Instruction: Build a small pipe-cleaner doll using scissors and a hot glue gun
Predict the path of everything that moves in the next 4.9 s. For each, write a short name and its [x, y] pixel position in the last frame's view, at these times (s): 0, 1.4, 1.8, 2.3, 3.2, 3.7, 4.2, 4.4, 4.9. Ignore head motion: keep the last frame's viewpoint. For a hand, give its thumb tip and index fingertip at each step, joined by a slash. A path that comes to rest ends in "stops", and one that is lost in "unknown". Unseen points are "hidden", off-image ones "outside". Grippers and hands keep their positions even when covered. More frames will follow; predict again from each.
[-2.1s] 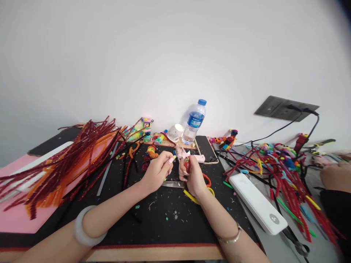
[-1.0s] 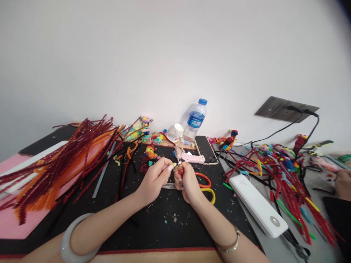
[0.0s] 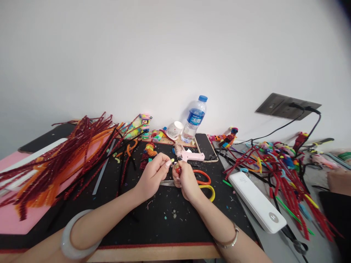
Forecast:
left hand: [170, 161]/[168, 168] [170, 165]/[169, 172] [169, 165]/[168, 171] [166, 167]/[168, 167] [167, 167]/[170, 167] [168, 168]/[170, 168] [170, 164]/[170, 169] [172, 163]/[169, 168] [173, 165]/[171, 170]

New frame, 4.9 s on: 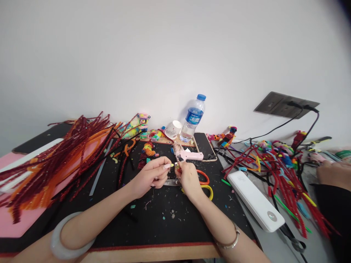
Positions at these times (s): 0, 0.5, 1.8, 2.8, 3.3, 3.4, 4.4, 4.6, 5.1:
red lighter: [178, 169] [178, 169] [187, 158] [185, 160] [185, 160] [185, 160] [182, 167] [181, 168] [179, 169]
left hand: [171, 165]/[169, 170] [170, 164]/[168, 169] [164, 163]/[166, 165] [166, 162]/[167, 166] [166, 163]/[167, 167] [166, 163]/[167, 167] [169, 162]/[167, 162] stops
right hand: [179, 161]/[182, 175] [179, 162]/[182, 176] [178, 159]/[181, 163] [172, 162]/[173, 160] [173, 162]/[173, 161] [172, 162]/[173, 161] [180, 163]/[174, 162] stops

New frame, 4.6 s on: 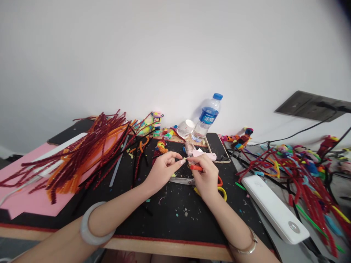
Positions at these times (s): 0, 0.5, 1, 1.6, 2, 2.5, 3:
red lighter: [196, 167] [194, 169] [193, 169] [192, 170] [192, 170] [194, 167] [194, 152]
short yellow-green pipe-cleaner piece: [185, 159] [185, 159] [185, 159] [185, 159] [184, 159] [184, 158] [179, 150]
left hand: [184, 160]/[181, 161] [183, 160]/[181, 161] [183, 159]/[181, 161] [182, 159]/[181, 161] [182, 159]/[181, 161] [181, 159]/[180, 161] [175, 153]/[175, 153]
right hand: [194, 162]/[187, 161] [193, 164]/[187, 162] [194, 164]/[186, 162] [193, 164]/[186, 162] [193, 164]/[186, 163] [194, 165]/[187, 160] [189, 155]/[187, 155]

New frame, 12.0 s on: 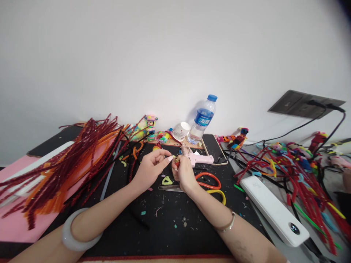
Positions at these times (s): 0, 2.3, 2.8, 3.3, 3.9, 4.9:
red lighter: [177, 162] hidden hidden [177, 163] [184, 158] [172, 166]
short yellow-green pipe-cleaner piece: [174, 156] [173, 157] [172, 158] [172, 159] [166, 150] [167, 159]
left hand: [171, 158]/[170, 158] [169, 160]/[170, 158] [169, 161]/[170, 159] [169, 162]/[170, 159] [165, 151]/[163, 150] [165, 160]/[165, 159]

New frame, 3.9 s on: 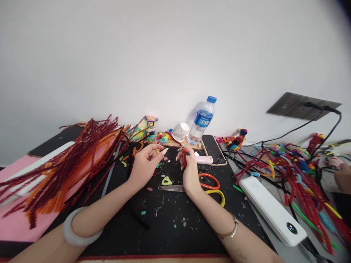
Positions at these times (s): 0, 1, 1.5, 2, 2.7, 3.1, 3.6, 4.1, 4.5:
red lighter: [184, 159] [172, 166] stops
short yellow-green pipe-cleaner piece: [166, 150] [167, 159] [169, 160] [170, 159] [175, 156] [174, 157] [177, 156] [176, 157] [170, 163]
yellow and orange pipe-cleaner doll with dark red hair: [156, 149] [156, 149] [156, 149] [156, 149] [155, 152] [155, 153] [170, 155] [170, 156] [160, 144]
left hand: [165, 151]/[163, 151] [165, 160]/[165, 159] [166, 161]/[166, 161] [166, 161]/[166, 161] [155, 151]/[152, 148] [159, 158]/[153, 148] [165, 163]/[166, 147] [166, 164]/[168, 147] [158, 152]/[154, 138]
right hand: [187, 155]/[180, 154] [177, 161]/[173, 158] [177, 161]/[173, 160] [178, 160]/[174, 161] [181, 158]/[177, 159] [181, 159]/[177, 160] [182, 158]/[178, 158] [181, 159]/[178, 160] [175, 163]/[173, 166]

